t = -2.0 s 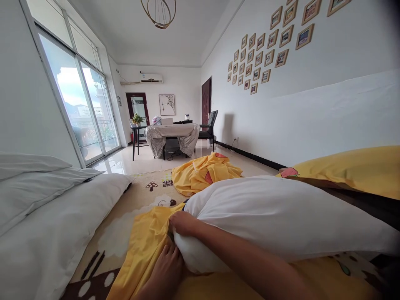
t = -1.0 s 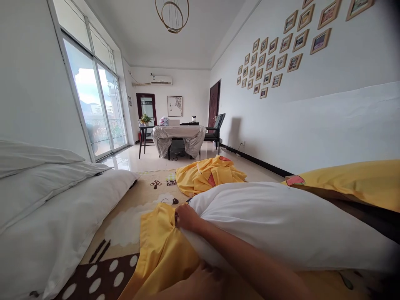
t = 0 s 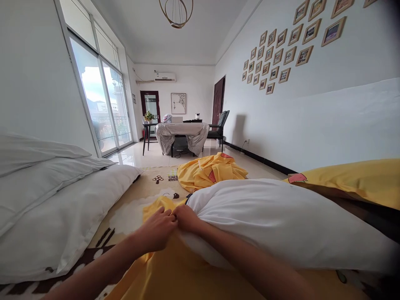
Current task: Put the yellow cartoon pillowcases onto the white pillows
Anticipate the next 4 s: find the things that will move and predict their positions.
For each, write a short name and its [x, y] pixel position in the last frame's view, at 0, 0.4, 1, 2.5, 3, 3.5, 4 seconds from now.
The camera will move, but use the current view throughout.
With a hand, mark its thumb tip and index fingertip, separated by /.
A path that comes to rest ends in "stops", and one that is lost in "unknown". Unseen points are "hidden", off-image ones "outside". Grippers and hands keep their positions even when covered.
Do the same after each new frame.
white pillow: [281, 223] [282, 225] [284, 228] hidden [272, 224] [267, 217] [267, 209]
yellow cartoon pillowcase: [169, 265] [167, 268] [165, 267] [171, 266] [169, 266] [173, 264] [178, 257]
left hand: [168, 235]/[172, 235] [173, 225]/[176, 226] [178, 207]/[183, 208] [182, 205]/[184, 209] [176, 215]/[180, 219] [184, 228]/[178, 228] [182, 213]/[177, 216]

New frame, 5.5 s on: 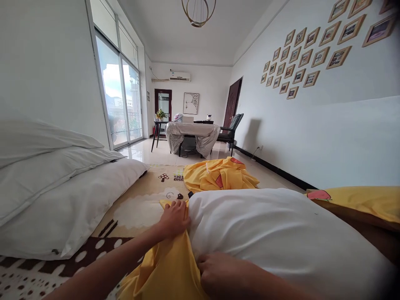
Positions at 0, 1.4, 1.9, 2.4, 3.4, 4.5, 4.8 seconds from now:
white pillow: [281, 238] hidden hidden [294, 236] [279, 231] [257, 220] [259, 221]
yellow cartoon pillowcase: [168, 262] [176, 247] [180, 230] [183, 218] [186, 245] [168, 225] [177, 227]
left hand: [188, 219]/[185, 212] [220, 206]/[222, 203] unknown

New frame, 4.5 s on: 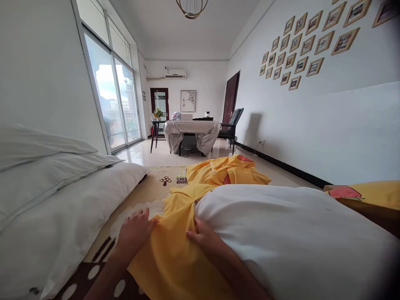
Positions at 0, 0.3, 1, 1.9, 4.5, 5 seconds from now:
yellow cartoon pillowcase: [176, 246] [187, 248] [189, 242] [187, 245] [185, 235] [185, 235]
left hand: [156, 217]/[152, 223] [183, 253]/[187, 230] [169, 218]/[170, 224] [174, 228]/[171, 235] unknown

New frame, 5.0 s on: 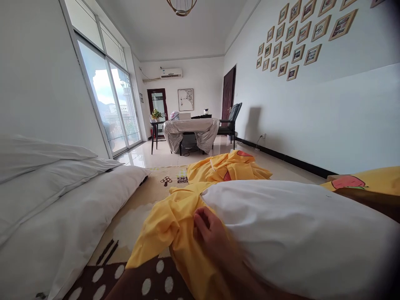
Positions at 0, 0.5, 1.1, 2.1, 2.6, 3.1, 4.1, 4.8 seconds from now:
yellow cartoon pillowcase: [182, 233] [184, 228] [185, 231] [185, 232] [186, 232] [181, 226] [186, 225] [183, 227]
right hand: [192, 215]/[192, 220] [177, 232]/[180, 236] [185, 224]/[177, 227] [188, 221]/[193, 236] [205, 213]/[206, 226] [182, 248]/[177, 248] [183, 238]/[181, 245] [183, 246]/[187, 254]

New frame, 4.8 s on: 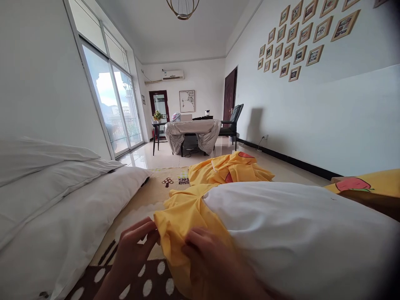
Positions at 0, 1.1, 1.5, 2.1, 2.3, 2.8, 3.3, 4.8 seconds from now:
left hand: [160, 228]/[163, 234] [175, 240]/[179, 245] [176, 247]/[179, 257] [159, 246]/[170, 232] [170, 251]/[176, 252] [175, 248]/[176, 243] [150, 225]/[150, 229] [172, 251]/[153, 265]
right hand: [184, 248]/[189, 257] [187, 246]/[191, 257] [187, 249]/[186, 256] [183, 248]/[183, 250] [184, 251]/[181, 253] [179, 260]/[178, 248] [204, 241]/[199, 249] [168, 273]/[175, 271]

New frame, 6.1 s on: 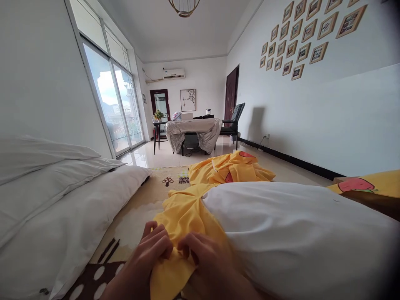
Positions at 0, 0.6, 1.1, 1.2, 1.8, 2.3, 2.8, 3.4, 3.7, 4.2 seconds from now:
left hand: [172, 247]/[161, 262] [164, 256]/[170, 267] [176, 250]/[175, 261] [179, 251]/[178, 257] [189, 256]/[188, 257] [194, 265]/[197, 262] [189, 283]/[192, 279] [184, 246]/[183, 252] [182, 244]/[177, 242] [188, 246]/[192, 243]
right hand: [191, 270]/[179, 259] [191, 244]/[191, 247] [187, 245]/[178, 241] [186, 237]/[180, 232] [188, 235]/[186, 243] [179, 238]/[187, 250] [178, 240]/[187, 251] [180, 257]/[180, 272] [182, 249]/[186, 263] [183, 233]/[188, 248]

